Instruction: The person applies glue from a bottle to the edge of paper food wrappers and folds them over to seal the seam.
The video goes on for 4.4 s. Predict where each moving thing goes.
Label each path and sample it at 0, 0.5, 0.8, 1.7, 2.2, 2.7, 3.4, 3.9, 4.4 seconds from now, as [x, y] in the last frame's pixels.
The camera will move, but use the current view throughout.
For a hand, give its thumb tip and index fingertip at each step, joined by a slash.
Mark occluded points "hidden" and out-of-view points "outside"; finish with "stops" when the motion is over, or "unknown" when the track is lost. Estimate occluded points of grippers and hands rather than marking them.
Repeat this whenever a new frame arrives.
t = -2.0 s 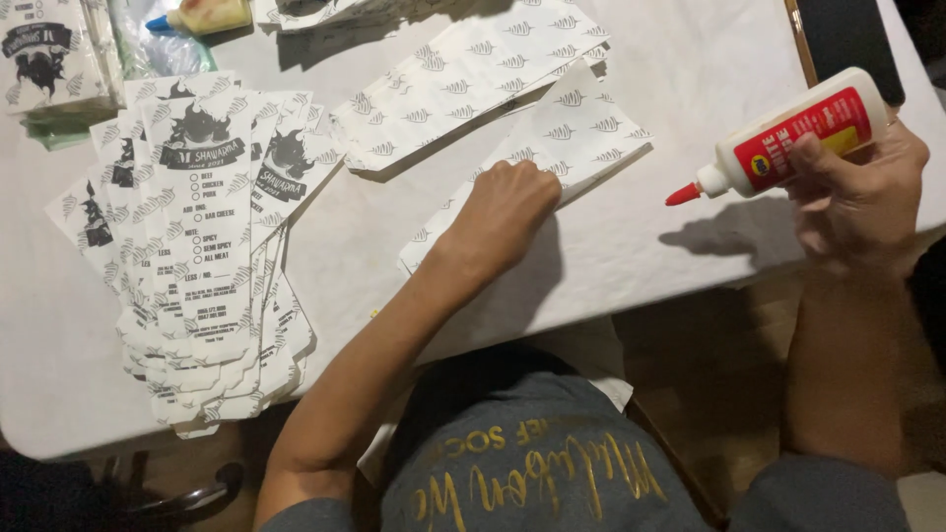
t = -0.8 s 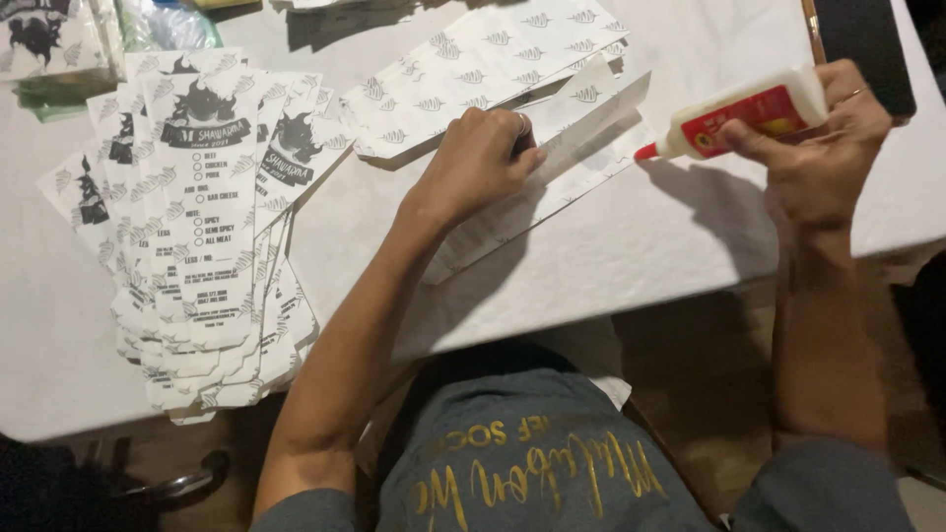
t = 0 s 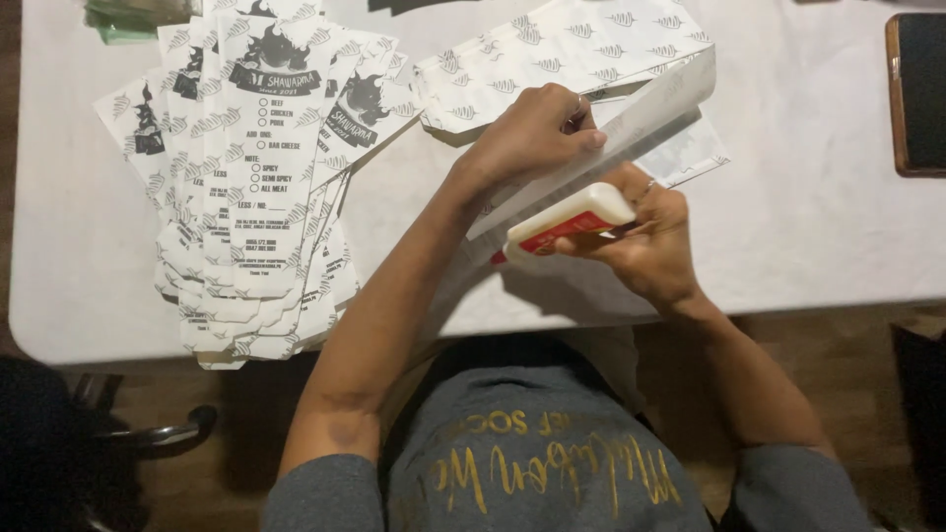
white glue bottle with red nozzle: [566, 222] [831, 143] [838, 151] [838, 151] [838, 151] [838, 151] [838, 151] [838, 151] [828, 152]
printed paper shawarma wrapper: [588, 166] [600, 164] [596, 167] [594, 157] [468, 84] [290, 180] [280, 174] stops
printed paper shawarma wrapper: [559, 56] [559, 56] [559, 56] [559, 56] [559, 56] [551, 51] [544, 45] [588, 157] [591, 156]
left hand: [599, 138]/[576, 153] [596, 227]/[598, 207] [589, 243]/[609, 202] [588, 209]/[537, 145] [392, 150]/[389, 135] [338, 199]/[287, 195] [520, 140]/[501, 116] [553, 221]/[548, 216] [542, 205]/[525, 218]
right hand: [555, 243]/[588, 219] [831, 118]/[879, 93] [670, 218]/[690, 150] [652, 137]/[690, 95] [642, 58]/[617, 51] [667, 63]/[645, 67] [662, 57]/[630, 57] [648, 173]/[634, 171] [796, 143]/[883, 107]

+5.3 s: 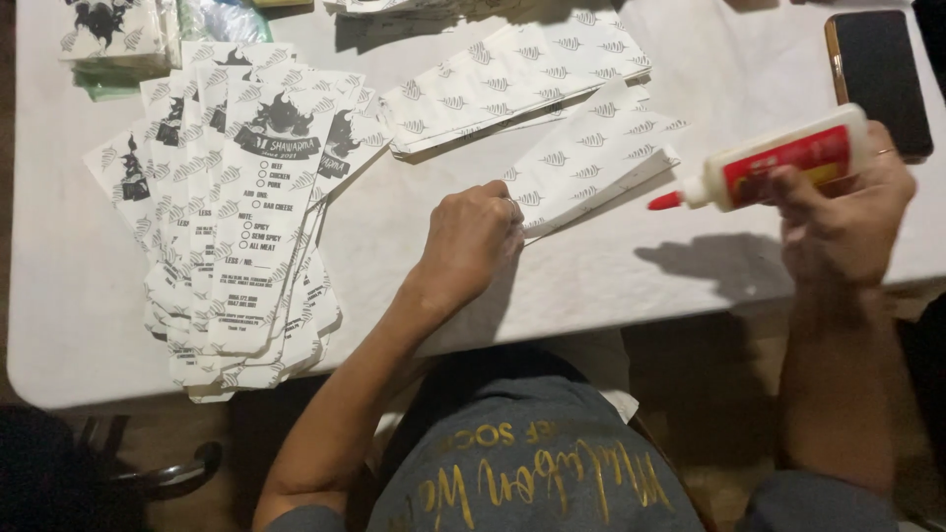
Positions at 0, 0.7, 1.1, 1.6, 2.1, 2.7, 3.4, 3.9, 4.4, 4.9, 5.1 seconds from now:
white glue bottle with red nozzle: [776, 160] [735, 150] [787, 132] [643, 187] [515, 243] [780, 172] stops
printed paper shawarma wrapper: [559, 180] [548, 184] [550, 182] [538, 180] [525, 179] [538, 186] [548, 182] [554, 180] [204, 121] [254, 211] [251, 214]
left hand: [512, 227]/[501, 235] [497, 209]/[491, 214] [498, 208]/[491, 215] [494, 206]/[493, 211] [497, 204]/[495, 208] [542, 278]/[537, 224] [535, 227]/[497, 192] [533, 227]/[503, 199] [182, 183]/[156, 165] [343, 210]/[308, 221] [376, 194]/[347, 193]
right hand: [772, 166]/[819, 149] [722, 149]/[772, 136] [769, 123]/[833, 112] [643, 189]/[674, 170] [515, 256]/[542, 214] [790, 153]/[823, 110] [599, 219]/[624, 147] [611, 125]/[637, 89] [559, 96]/[542, 74] [566, 96]/[551, 78] [588, 80]/[564, 80]

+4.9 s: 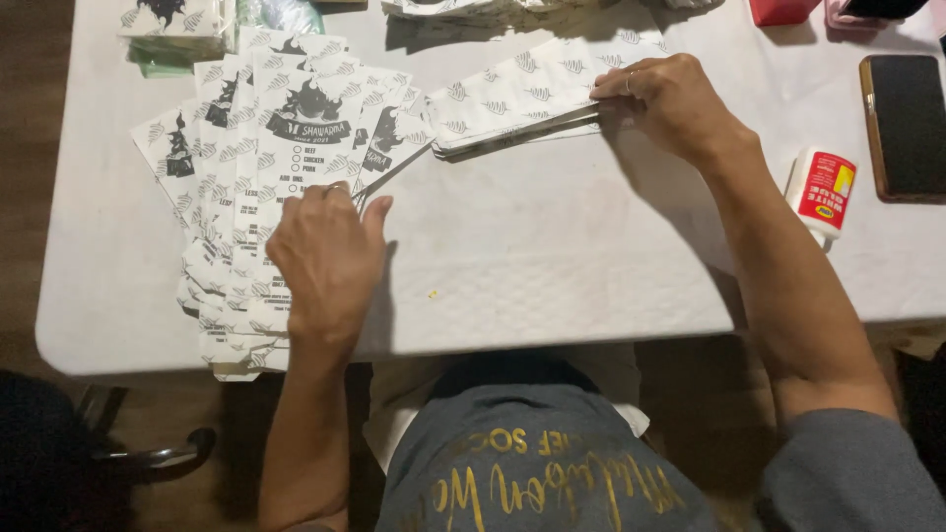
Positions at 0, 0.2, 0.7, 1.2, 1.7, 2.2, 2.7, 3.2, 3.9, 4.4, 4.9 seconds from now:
white glue bottle with red nozzle: [820, 195] [820, 195] [820, 195] [820, 195] [820, 195] [814, 200] [864, 179] [734, 202] [843, 189] [700, 212] [561, 236]
printed paper shawarma wrapper: [550, 92] [548, 87] [562, 107] [579, 162] [597, 195] [597, 184] [600, 192] [603, 192] [606, 198] [598, 198] [596, 191]
left hand: [385, 202]/[348, 210] [418, 189]/[390, 185] [522, 160]/[504, 157] [546, 194]/[543, 200] [569, 246]/[566, 236] [538, 228]/[548, 239] [586, 222]/[553, 221] [574, 207]/[557, 209] [572, 201]/[556, 199] stops
right hand: [605, 110]/[593, 92] [629, 97]/[606, 94] [638, 103]/[639, 126] [632, 165]/[643, 183] [656, 216]/[649, 224] [789, 194]/[862, 162] [862, 179]/[883, 179] [709, 218]/[770, 190] [822, 187]/[897, 185] [683, 221]/[729, 204] [549, 251]/[585, 220]

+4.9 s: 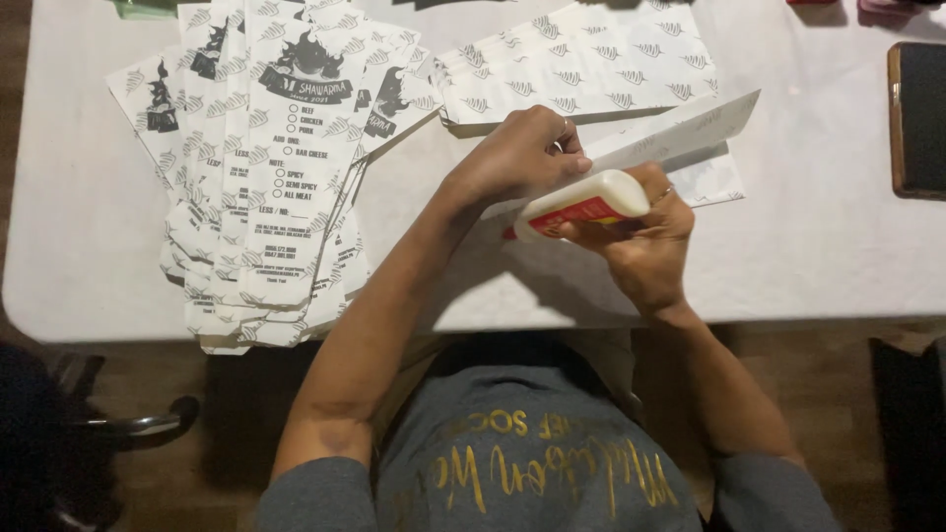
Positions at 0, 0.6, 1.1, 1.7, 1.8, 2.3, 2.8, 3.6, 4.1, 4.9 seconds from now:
white glue bottle with red nozzle: [579, 207] [854, 205] [870, 205] [870, 205] [870, 205] [870, 205] [870, 205] [870, 205] [870, 205] [896, 190]
printed paper shawarma wrapper: [613, 163] [611, 169] [615, 175] [624, 168] [616, 169] [618, 174] [582, 187] [308, 131] stops
printed paper shawarma wrapper: [579, 68] [579, 68] [579, 68] [579, 68] [579, 68] [579, 68] [579, 68] [593, 147] [590, 171] [607, 162]
left hand: [585, 165]/[576, 166] [583, 251]/[582, 220] [577, 265]/[587, 218] [541, 206]/[545, 195] [545, 181]/[540, 169] [577, 191]/[541, 168] [532, 183]/[512, 194] [448, 180]/[423, 173] [558, 212]/[556, 215] [566, 222]/[550, 218]
right hand: [561, 224]/[602, 193] [862, 181]/[902, 139] [590, 275]/[622, 191] [587, 267]/[600, 188] [589, 270]/[598, 193] [617, 235]/[651, 149] [673, 141]/[714, 106] [660, 168]/[631, 152] [664, 197]/[665, 173] [873, 184]/[898, 176]

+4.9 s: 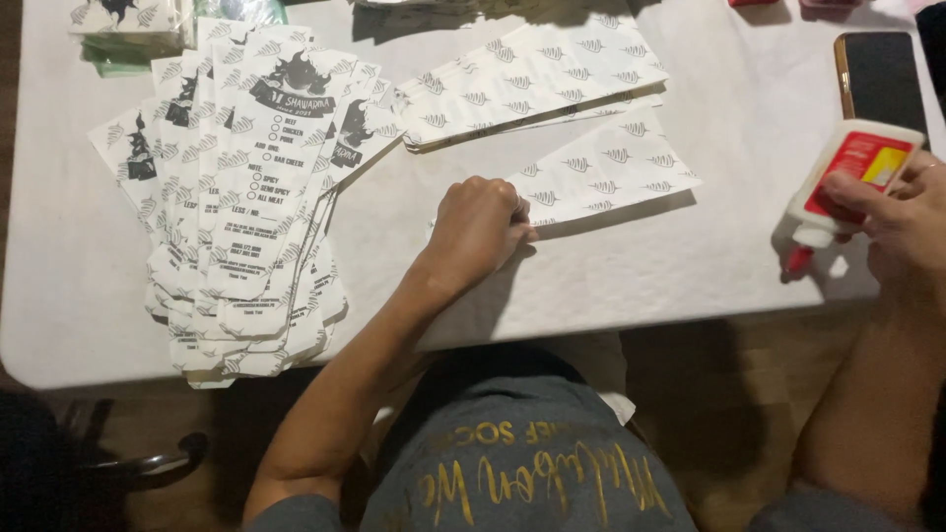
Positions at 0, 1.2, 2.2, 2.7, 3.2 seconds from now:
white glue bottle with red nozzle: [853, 180] [655, 200] [683, 191] [532, 222] [718, 176]
printed paper shawarma wrapper: [569, 177] [565, 183] [565, 186] [551, 178] [548, 194]
left hand: [535, 238]/[519, 235] [519, 212]/[512, 212] [517, 205]/[513, 207] [509, 202]/[510, 201] [517, 258]/[531, 230]
right hand: [829, 177]/[853, 166] [614, 213]/[676, 182] [666, 203]/[714, 179] [517, 246]/[555, 208] [720, 175]/[758, 155]

